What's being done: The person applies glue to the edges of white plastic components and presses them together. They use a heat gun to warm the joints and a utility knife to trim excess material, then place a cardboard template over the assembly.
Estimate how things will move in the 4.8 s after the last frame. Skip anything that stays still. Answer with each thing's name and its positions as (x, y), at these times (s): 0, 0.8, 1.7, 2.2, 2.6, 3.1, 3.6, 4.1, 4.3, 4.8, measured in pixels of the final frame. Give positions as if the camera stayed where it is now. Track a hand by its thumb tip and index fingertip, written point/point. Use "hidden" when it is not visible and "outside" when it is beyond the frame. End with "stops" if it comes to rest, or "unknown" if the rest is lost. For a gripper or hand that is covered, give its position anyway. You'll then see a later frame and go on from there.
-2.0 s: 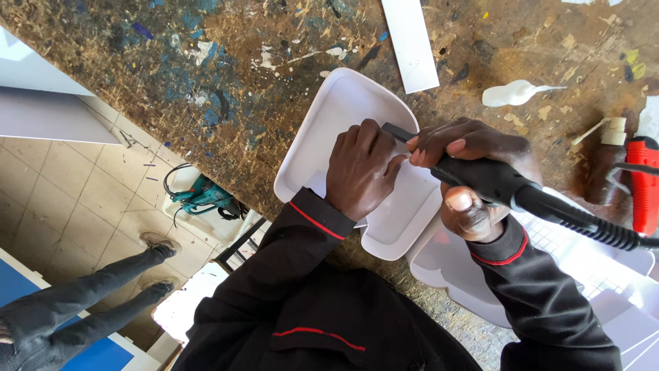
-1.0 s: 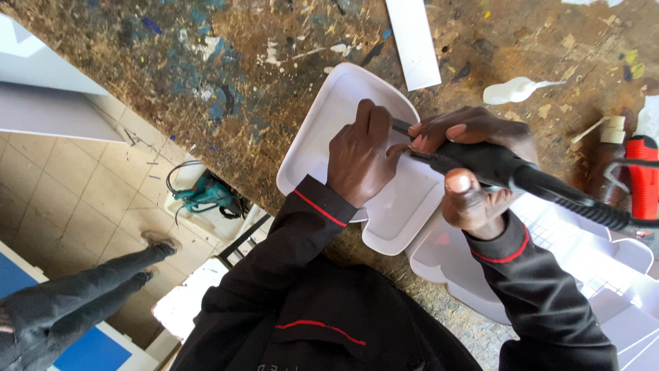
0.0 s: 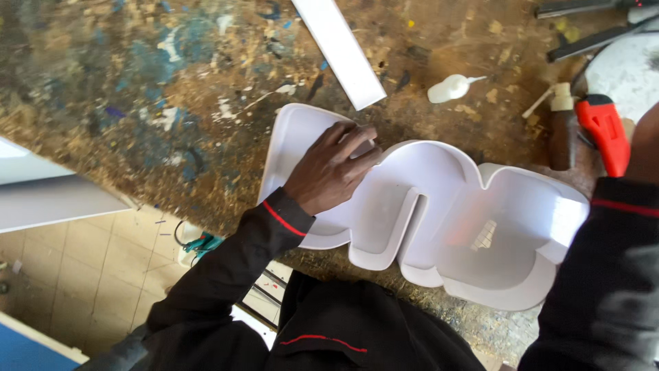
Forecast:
white plastic channel-letter sign: (489, 227) (490, 190) (469, 163) (471, 163) (471, 163) (481, 182) (498, 217) (499, 244) (487, 244) (486, 237)
small white glue bottle: (450, 89) (450, 89) (450, 89) (450, 89) (450, 89) (450, 89) (450, 89) (450, 89) (450, 89) (472, 119)
left hand: (361, 158)/(378, 153) (374, 159)/(378, 151) (370, 145)/(369, 153) (371, 149)/(373, 153) (375, 148)/(376, 153) (375, 145)/(371, 158) (369, 156)/(378, 159) (370, 159)/(379, 159) (358, 157)/(372, 162) (366, 156)/(368, 168)
right hand: (623, 149)/(616, 155) (388, 159)/(395, 152) (389, 162)/(390, 160) (388, 160)/(390, 159) (391, 157)/(390, 156) (388, 156)/(389, 157) (388, 155)/(394, 162) (411, 147)/(415, 148) (447, 109)/(478, 66) (451, 136)/(473, 96)

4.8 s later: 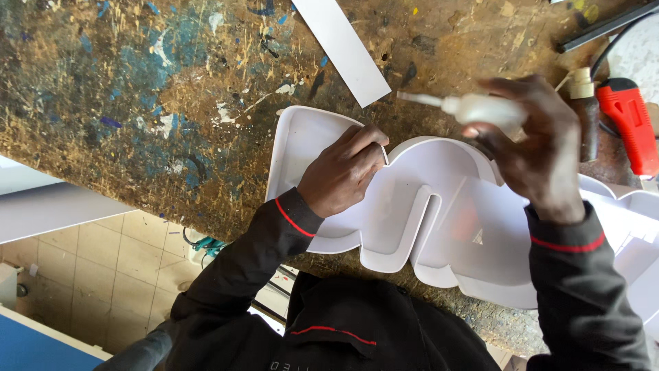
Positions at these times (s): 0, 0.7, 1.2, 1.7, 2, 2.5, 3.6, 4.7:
white plastic channel-letter sign: (505, 237) (494, 242) (490, 240) (485, 241) (482, 234) (479, 226) (492, 250) (539, 237)
small white glue bottle: (486, 110) (455, 164) (448, 164) (448, 162) (458, 156) (466, 150) (450, 174) (445, 190)
left hand: (372, 155)/(375, 167) (365, 160)/(377, 164) (362, 162)/(374, 166) (365, 162)/(373, 166) (366, 162)/(374, 165) (370, 158)/(375, 165) (364, 163)/(383, 154) (378, 157)/(386, 159)
right hand: (464, 131)/(487, 86) (425, 174)/(444, 145) (421, 171)/(437, 148) (419, 172)/(436, 147) (430, 168)/(444, 143) (443, 162)/(457, 139) (429, 188)/(446, 162) (423, 191)/(437, 175)

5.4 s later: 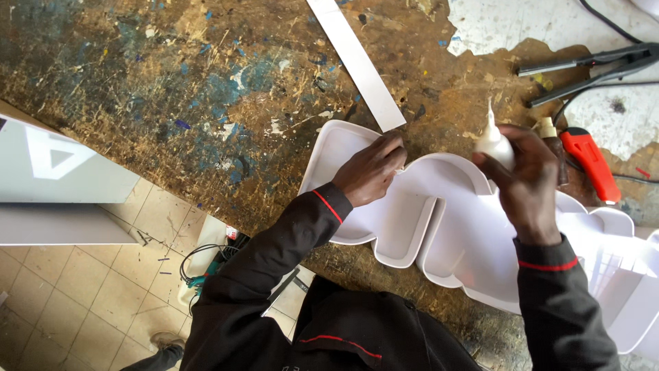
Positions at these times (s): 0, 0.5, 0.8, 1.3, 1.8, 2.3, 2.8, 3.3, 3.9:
white plastic channel-letter sign: (505, 247) (497, 247) (525, 231) (523, 222) (534, 226) (533, 244) (524, 242) (529, 224) (515, 225)
small white glue bottle: (494, 147) (451, 115) stops
brown spray bottle with cream nozzle: (554, 153) (554, 153) (554, 153) (554, 153) (554, 153) (553, 149) (545, 144) (440, 174) (426, 176)
right hand: (472, 156)/(493, 134) (455, 127)/(467, 98) (414, 170)/(423, 153) (406, 165)/(420, 160) (419, 159)/(427, 159) (539, 152)/(562, 143) (532, 150)/(548, 133) (417, 185)/(425, 171) (425, 167)/(417, 185)

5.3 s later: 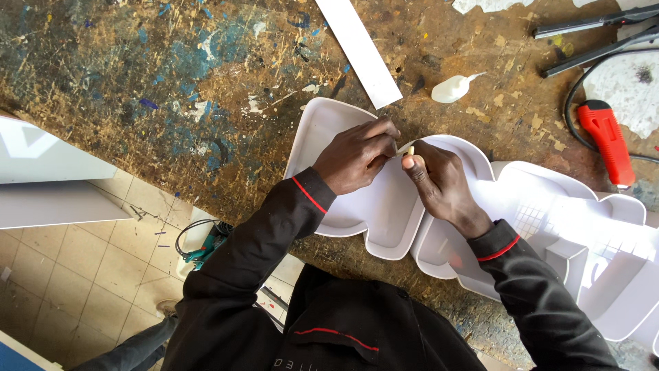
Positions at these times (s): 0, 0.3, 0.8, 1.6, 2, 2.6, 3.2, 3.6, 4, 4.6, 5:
white plastic channel-letter sign: (520, 222) (518, 217) (517, 213) (531, 220) (534, 222) (503, 235) (522, 238) (532, 240) (535, 239) (606, 221) (618, 225)
brown spray bottle with cream nozzle: (416, 163) (421, 170) (417, 173) (411, 186) (408, 185) (489, 161) (506, 136) (524, 127) stops
red utility knife: (608, 142) (608, 142) (608, 142) (608, 142) (608, 142) (608, 142) (608, 142) (608, 142) (608, 142) (627, 110) outside
left hand: (391, 154)/(387, 157) (391, 154)/(388, 158) (391, 153)/(388, 156) (392, 153)/(385, 159) (391, 154)/(385, 159) (389, 151)/(389, 157) (384, 150)/(389, 156) (378, 155)/(395, 159) (391, 162)/(397, 164) (443, 188)/(455, 179) (454, 188)/(461, 176)
right hand: (410, 158)/(413, 172) (408, 170)/(402, 168) (406, 180)/(412, 178) (389, 195)/(405, 181) (389, 194)/(406, 181) (485, 165)/(462, 165) (501, 125)/(508, 111) (533, 176)/(566, 150) (553, 166)/(567, 173) (586, 118)/(610, 87) outside

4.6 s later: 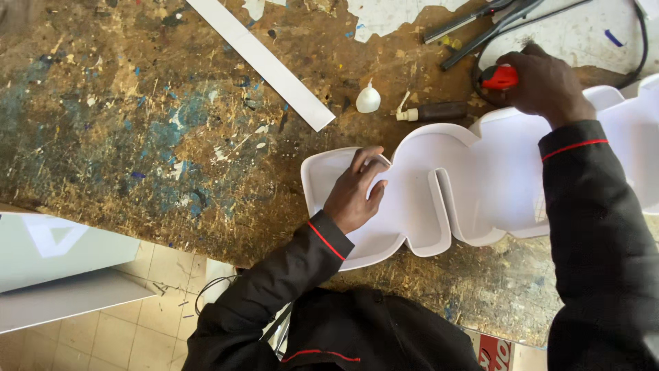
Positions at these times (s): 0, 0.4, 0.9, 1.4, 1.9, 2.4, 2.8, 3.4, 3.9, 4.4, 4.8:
white plastic channel-letter sign: (515, 170) (515, 169) (509, 160) (499, 158) (499, 158) (490, 158) (486, 156) (485, 156) (485, 158) (497, 158) (504, 166)
red utility knife: (520, 78) (558, 69) (451, 158) (436, 198) (430, 194) (432, 200) (442, 212) (437, 209) (432, 207) (419, 199) (413, 208)
right hand: (490, 94)/(500, 65) (554, 90)/(583, 61) (454, 169)/(452, 132) (445, 202)/(423, 177) (442, 201)/(418, 177) (447, 201)/(419, 179) (450, 213)/(428, 187) (449, 205)/(421, 186) (456, 205)/(415, 186) (434, 212)/(403, 182) (427, 230)/(397, 196)

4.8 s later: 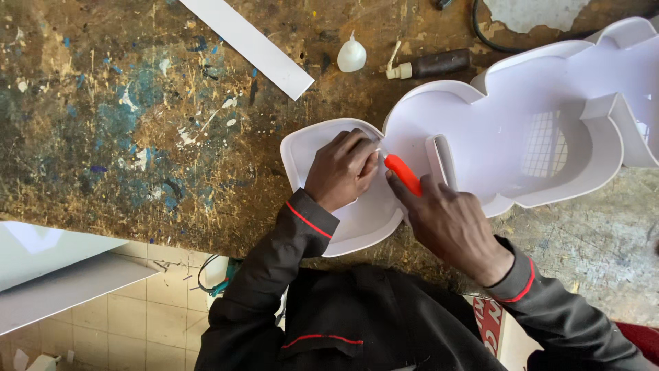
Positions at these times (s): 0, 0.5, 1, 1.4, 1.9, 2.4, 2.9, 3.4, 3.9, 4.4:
white plastic channel-letter sign: (515, 129) (528, 129) (528, 129) (521, 128) (518, 128) (518, 126) (514, 129) (515, 122) (523, 124) (535, 112)
red utility knife: (408, 179) (445, 193) (448, 187) (422, 179) (415, 178) (408, 178) (406, 176) (480, 158) (476, 138) (493, 133)
left hand: (371, 152)/(370, 156) (360, 139)/(364, 139) (276, 37)/(212, 1) (360, 119)/(363, 112) (369, 125)/(374, 119) (371, 124)/(376, 118) (371, 126)/(376, 118) (362, 122)/(370, 119) (359, 125)/(371, 134) (376, 129)/(385, 132)
right hand: (425, 204)/(390, 169) (450, 200)/(421, 169) (446, 202)/(422, 164) (423, 205)/(401, 175) (422, 202)/(418, 187) (411, 199)/(411, 183) (409, 195)/(404, 163) (476, 176)/(479, 137) (481, 158)/(487, 125) (484, 152)/(507, 112)

